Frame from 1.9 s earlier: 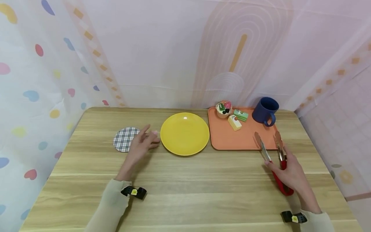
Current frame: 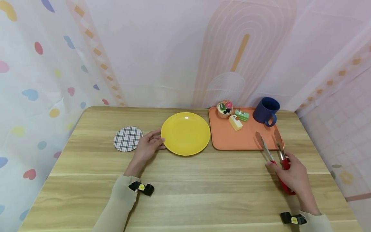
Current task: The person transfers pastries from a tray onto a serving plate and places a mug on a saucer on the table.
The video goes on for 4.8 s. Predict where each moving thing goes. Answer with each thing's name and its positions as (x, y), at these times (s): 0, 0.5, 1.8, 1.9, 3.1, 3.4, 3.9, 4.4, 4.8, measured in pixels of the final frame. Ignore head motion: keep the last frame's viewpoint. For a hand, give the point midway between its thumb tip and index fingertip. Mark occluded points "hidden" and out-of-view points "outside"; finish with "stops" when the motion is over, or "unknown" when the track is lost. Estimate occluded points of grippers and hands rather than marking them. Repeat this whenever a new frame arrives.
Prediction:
metal tongs with red handles: (279, 163) (277, 160) (265, 149) (264, 149) (255, 143) (254, 143) stops
right hand: (266, 157) (264, 154) (251, 145) (250, 144) (241, 139) (239, 139) stops

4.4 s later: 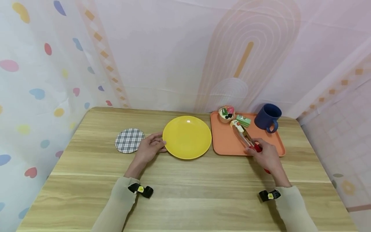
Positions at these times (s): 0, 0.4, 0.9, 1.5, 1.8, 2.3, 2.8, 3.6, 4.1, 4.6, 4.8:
metal tongs with red handles: (253, 146) (253, 146) (254, 147) (253, 148) (252, 148) (250, 148) (246, 147) (238, 145) (232, 142) (226, 142) (223, 141)
yellow cake slice: (237, 127) (237, 126) (237, 127) (235, 127) (234, 127) (232, 126) (227, 125) (219, 122) (212, 120) (205, 120) (202, 120)
right hand: (239, 144) (239, 143) (239, 144) (238, 145) (238, 145) (236, 145) (231, 144) (224, 142) (218, 140) (211, 140) (208, 140)

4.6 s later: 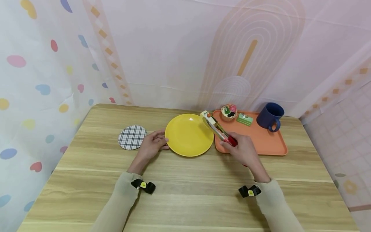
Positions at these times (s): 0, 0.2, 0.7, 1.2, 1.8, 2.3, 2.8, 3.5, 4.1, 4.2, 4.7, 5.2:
metal tongs with red handles: (228, 140) (225, 139) (216, 140) (208, 144) (202, 149) (201, 151) (203, 149) (209, 143) (221, 136) (226, 134) (236, 132) (246, 129)
yellow cake slice: (208, 118) (205, 118) (196, 121) (187, 126) (180, 134) (178, 136) stops
right hand: (213, 138) (210, 138) (202, 140) (194, 144) (187, 149) (186, 151) (189, 152) (196, 144) (208, 139) (211, 138) (220, 135) (230, 131)

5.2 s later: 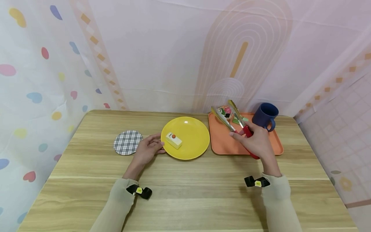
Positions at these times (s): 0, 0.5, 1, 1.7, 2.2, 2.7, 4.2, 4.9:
metal tongs with red handles: (241, 130) (245, 130) (250, 130) (254, 132) (256, 134) (257, 136) stops
right hand: (225, 132) (230, 132) (235, 129) (241, 129) (244, 131) (244, 132) (240, 137) (240, 138)

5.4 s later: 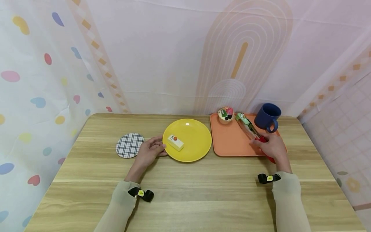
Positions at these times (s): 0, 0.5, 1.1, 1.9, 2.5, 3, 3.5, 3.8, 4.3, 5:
metal tongs with red handles: (260, 139) (262, 138) (263, 136) (262, 133) (259, 132) (255, 132) (252, 133) (250, 132) (242, 134) (230, 136)
green cake slice: (243, 119) (245, 118) (246, 116) (244, 112) (240, 109) (234, 109) (230, 109) (227, 109) (219, 111) (205, 116)
right hand: (244, 139) (247, 135) (249, 133) (248, 131) (244, 129) (240, 129) (236, 130) (234, 130) (226, 131) (215, 135)

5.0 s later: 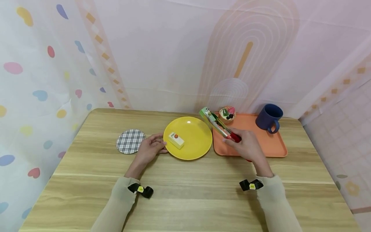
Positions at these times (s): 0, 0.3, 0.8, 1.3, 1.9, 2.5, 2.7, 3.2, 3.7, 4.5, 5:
metal tongs with red handles: (231, 136) (227, 137) (221, 139) (214, 140) (208, 142) (207, 143) (207, 143) (208, 141) (212, 140) (219, 137) (225, 135)
green cake slice: (207, 115) (202, 117) (196, 120) (189, 123) (184, 127) (182, 130) stops
right hand: (215, 135) (211, 136) (205, 137) (198, 139) (193, 141) (191, 142) (192, 142) (195, 141) (200, 143) (206, 140) (210, 137)

